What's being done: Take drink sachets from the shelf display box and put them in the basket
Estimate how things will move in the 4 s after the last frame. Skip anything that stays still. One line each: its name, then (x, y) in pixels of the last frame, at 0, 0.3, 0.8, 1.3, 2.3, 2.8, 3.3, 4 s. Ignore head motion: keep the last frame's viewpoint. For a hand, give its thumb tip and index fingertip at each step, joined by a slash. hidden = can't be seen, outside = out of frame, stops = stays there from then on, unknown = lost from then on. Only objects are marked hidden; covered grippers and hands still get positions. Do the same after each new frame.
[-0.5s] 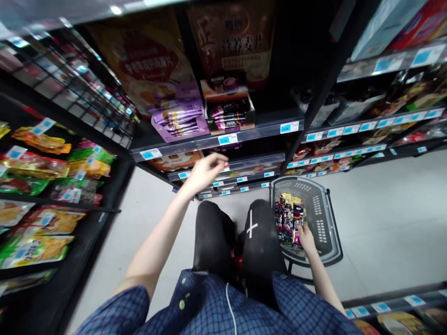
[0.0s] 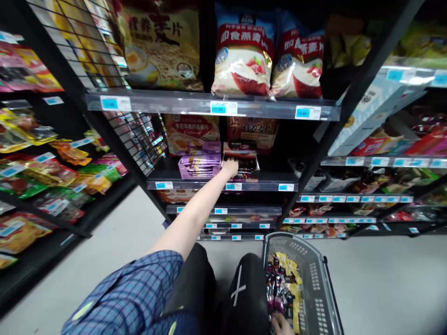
black and purple drink sachet: hidden hidden (247, 231) (250, 279) (263, 279) (263, 276) (261, 276) (249, 269)
left hand: (241, 168)/(239, 162) (246, 160)/(243, 156) (250, 241)/(247, 238) (255, 322)/(256, 293) (257, 322)/(247, 320) (256, 322)/(246, 321) (255, 312)/(249, 312) (252, 311)/(263, 311)

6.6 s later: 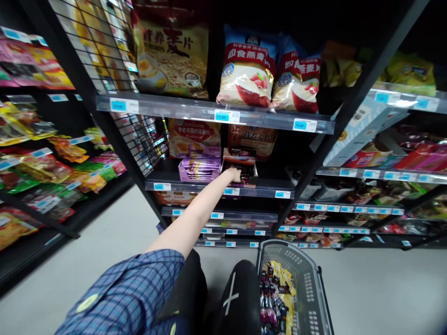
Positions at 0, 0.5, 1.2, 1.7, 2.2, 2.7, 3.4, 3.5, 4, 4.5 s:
black and purple drink sachet: hidden hidden (245, 267) (245, 285) (239, 283) (235, 268) (231, 283) (233, 300) (224, 316) (233, 270)
black and purple drink sachet: hidden hidden (232, 251) (218, 289) (212, 286) (182, 254) (169, 251) (156, 265) (135, 289) (176, 249)
left hand: (241, 180)/(240, 175) (249, 170)/(246, 165) (250, 280)/(249, 277) (238, 333)/(239, 318) (232, 321)/(232, 314) (203, 264)/(198, 261) (195, 283)/(189, 277) (185, 293)/(179, 299) (177, 299)/(172, 312) (196, 260)/(197, 243)

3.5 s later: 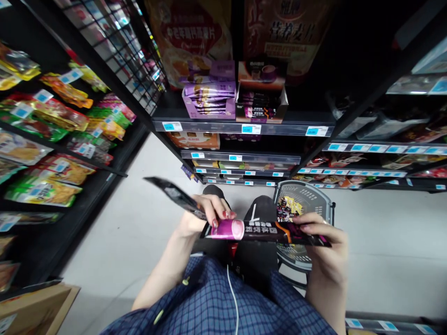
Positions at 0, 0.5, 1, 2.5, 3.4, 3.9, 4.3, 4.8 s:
black and purple drink sachet: (267, 232) (259, 244) (262, 206) (313, 224) hidden hidden hidden hidden
black and purple drink sachet: (182, 199) (165, 219) (201, 186) (246, 213) (265, 211) (259, 206) (260, 216) (257, 226)
left hand: (217, 225)/(212, 228) (210, 229)/(207, 236) (223, 196)/(221, 180) (253, 218)/(254, 212) (244, 222)/(248, 204) (227, 193)/(231, 186) (218, 216)/(217, 208) (212, 223)/(211, 227)
right hand: (302, 238)/(303, 231) (303, 256)/(299, 250) (294, 213)/(298, 193) (317, 211)/(318, 212) (294, 199)/(295, 202) (290, 212)/(292, 212) (293, 228)/(293, 226) (297, 235)/(295, 238)

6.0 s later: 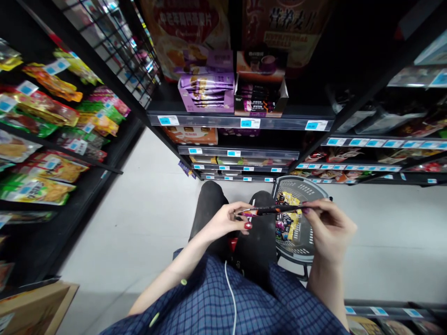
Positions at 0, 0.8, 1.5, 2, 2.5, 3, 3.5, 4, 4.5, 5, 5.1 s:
black and purple drink sachet: (272, 210) (254, 192) (258, 195) (259, 188) (256, 204) (277, 207) (269, 224) (282, 240) (285, 212) (275, 199) (266, 196)
left hand: (253, 222)/(256, 211) (261, 157)/(250, 171) (271, 158)/(259, 167) (214, 158)/(231, 156) (218, 194)/(218, 178) (251, 220)/(249, 219) (267, 237)/(265, 241) (265, 264)/(276, 249) (266, 241)/(257, 228) (240, 190)/(235, 195) (238, 175)/(237, 181)
right hand: (302, 207)/(304, 204) (253, 214)/(255, 222) (246, 219)/(247, 227) (289, 215)/(287, 202) unknown

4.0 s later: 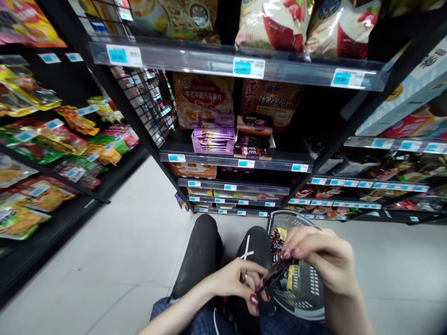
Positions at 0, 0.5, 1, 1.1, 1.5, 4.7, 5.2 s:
black and purple drink sachet: (275, 273) (276, 245) (268, 233) (260, 230) (257, 232) hidden hidden
left hand: (260, 305)/(271, 289) (261, 277)/(252, 265) (237, 224)/(232, 229) (236, 210)/(234, 215) (277, 199)/(268, 203) (256, 156)/(254, 151) (262, 142)/(260, 138)
right hand: (298, 247)/(293, 255) (300, 228)/(290, 217) (293, 240)/(295, 231) (280, 247)/(283, 241) (246, 251)/(248, 249) unknown

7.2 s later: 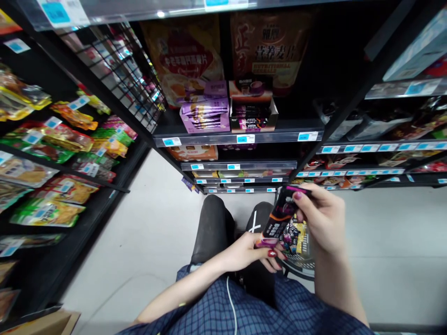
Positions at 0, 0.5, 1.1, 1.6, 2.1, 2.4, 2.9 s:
black and purple drink sachet: (279, 219) (280, 206) (260, 200) (262, 197) (264, 193) (275, 209) (266, 214)
left hand: (280, 252)/(284, 255) (242, 210)/(246, 211) (227, 175)/(225, 194) (284, 194)/(262, 205) (247, 153)/(237, 175) (243, 195)/(239, 197) (233, 208)/(235, 206)
right hand: (291, 190)/(287, 195) (317, 208)/(322, 206) (283, 221)/(283, 223) (258, 219)/(255, 220) (279, 225)/(277, 231) (311, 222)/(310, 231) (304, 223)/(302, 226)

